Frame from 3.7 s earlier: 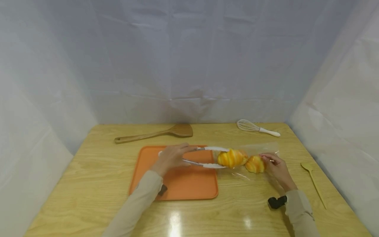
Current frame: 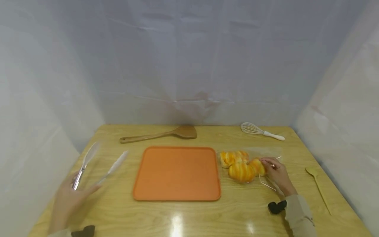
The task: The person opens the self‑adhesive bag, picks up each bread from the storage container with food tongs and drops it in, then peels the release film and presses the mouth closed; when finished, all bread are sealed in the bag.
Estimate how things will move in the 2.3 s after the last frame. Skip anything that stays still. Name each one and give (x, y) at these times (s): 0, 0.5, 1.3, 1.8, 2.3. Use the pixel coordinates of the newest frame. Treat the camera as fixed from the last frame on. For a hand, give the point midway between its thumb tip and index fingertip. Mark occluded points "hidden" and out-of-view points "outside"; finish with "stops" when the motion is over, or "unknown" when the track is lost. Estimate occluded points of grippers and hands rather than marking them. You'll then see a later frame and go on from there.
left hand: (88, 176) (87, 180) (86, 176) (105, 168) unknown

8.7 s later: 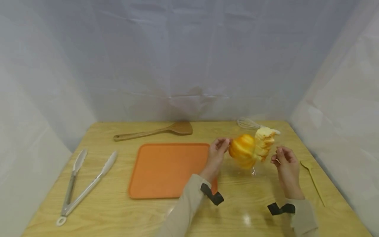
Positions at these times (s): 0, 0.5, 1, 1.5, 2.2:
clear self-adhesive plastic bag: (252, 146) (251, 143) (249, 146) (248, 153) hidden
long glazed bread loaf: (264, 143) (261, 141) (259, 144) (256, 149) hidden
large striped croissant: (243, 148) (242, 147) (240, 149) (239, 157) hidden

